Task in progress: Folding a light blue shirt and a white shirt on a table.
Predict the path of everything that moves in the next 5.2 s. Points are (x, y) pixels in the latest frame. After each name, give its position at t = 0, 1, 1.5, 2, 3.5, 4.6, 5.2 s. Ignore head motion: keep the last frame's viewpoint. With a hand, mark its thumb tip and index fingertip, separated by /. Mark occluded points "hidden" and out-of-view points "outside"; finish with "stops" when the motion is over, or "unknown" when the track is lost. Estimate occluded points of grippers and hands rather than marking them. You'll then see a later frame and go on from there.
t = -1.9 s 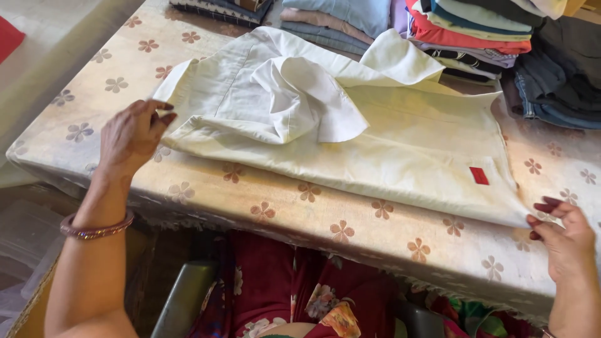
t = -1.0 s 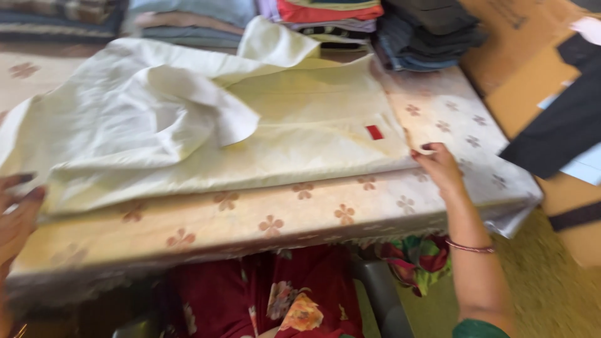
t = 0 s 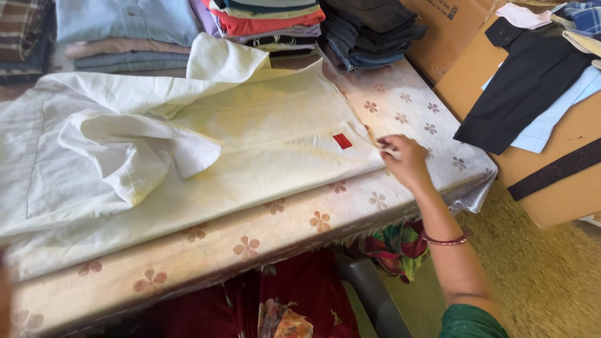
white long-sleeved shirt: (193, 155) (175, 158) (174, 155) (167, 154) (181, 151) stops
left hand: (91, 248)/(100, 239) (237, 214)/(219, 175) (224, 208)/(208, 181) (228, 193)/(212, 163) (179, 198)/(198, 192) (193, 190)/(177, 158) (157, 230)/(135, 214)
right hand: (375, 153)/(373, 141) (324, 149)/(326, 126) (197, 124)/(187, 80) outside (357, 58)/(348, 56) (349, 68)/(342, 58) (373, 147)/(368, 141)

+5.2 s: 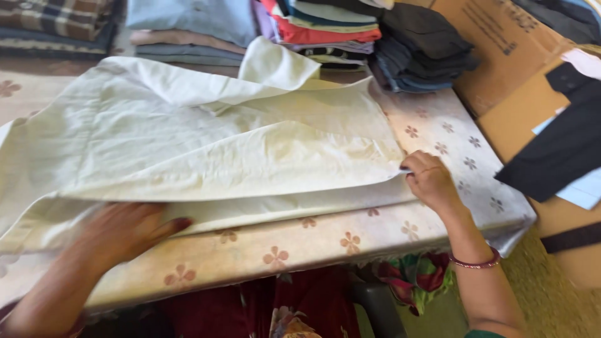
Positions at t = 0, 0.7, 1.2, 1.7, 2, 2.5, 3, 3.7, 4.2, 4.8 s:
white long-sleeved shirt: (225, 150) (219, 156) (213, 142) (211, 149) (217, 148) (206, 146) (215, 145) (204, 150) (197, 156) (209, 145)
left hand: (186, 224)/(164, 204) (63, 225)/(56, 223) (215, 196)/(211, 160) (67, 214)/(37, 173) (97, 211)/(66, 167) (160, 114)/(150, 88) (205, 81)/(203, 74) outside (128, 91)/(125, 96) (64, 3)/(51, 3)
right hand: (407, 173)/(403, 167) (409, 184)/(401, 178) (323, 172)/(319, 144) (320, 171)/(316, 141) (325, 170)/(321, 141) (312, 114)/(315, 100) (306, 57)/(299, 42) (348, 104)/(338, 96) (347, 105)/(341, 103) (383, 82)/(379, 79)

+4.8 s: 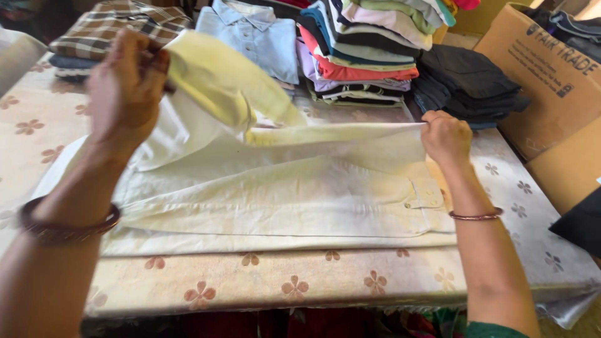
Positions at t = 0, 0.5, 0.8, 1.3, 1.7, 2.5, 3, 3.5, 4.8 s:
white long-sleeved shirt: (258, 174) (257, 199) (248, 201) (243, 200) (269, 189) (260, 210) (251, 208) (262, 203) (257, 195)
left hand: (166, 57)/(156, 57) (127, 133)/(88, 140) (126, 140)/(85, 113) (126, 140)/(112, 122) (123, 135)/(114, 114) unknown
right hand: (427, 125)/(423, 121) (405, 198)/(404, 183) (406, 182)/(406, 179) (376, 162)/(382, 162) (287, 143)/(280, 139) (423, 153)/(434, 156) (425, 158)/(429, 151) (354, 157)/(359, 132) (399, 147)/(394, 135)

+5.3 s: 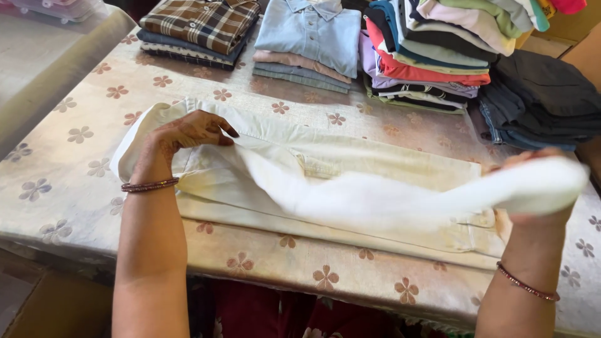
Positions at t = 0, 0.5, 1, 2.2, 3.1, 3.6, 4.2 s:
white long-sleeved shirt: (305, 183) (307, 182) (309, 178) (285, 176) (301, 179) (295, 184) (299, 181)
left hand: (230, 145)/(234, 136) (222, 110)/(219, 104) (228, 134)/(222, 119) (239, 134)/(226, 109) (252, 125)/(235, 101) (300, 153)/(290, 116) (366, 223)/(377, 188)
right hand: (530, 190)/(518, 177) (492, 174)/(491, 169) (483, 166)/(495, 156) (431, 170)/(451, 160) (430, 170)/(448, 160) (445, 187)/(474, 197) (472, 189)/(490, 206)

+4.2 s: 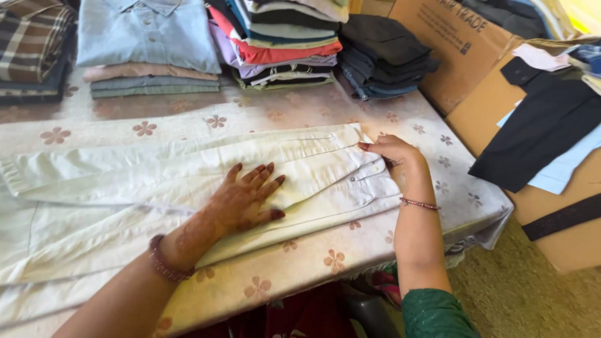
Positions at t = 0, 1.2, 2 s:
white long-sleeved shirt: (202, 202) (150, 210) (128, 209)
left hand: (282, 216)/(280, 178) (271, 207)/(277, 183) (249, 179)/(239, 167)
right hand: (359, 145)/(376, 154) (280, 154)/(275, 131) (274, 242)/(265, 209)

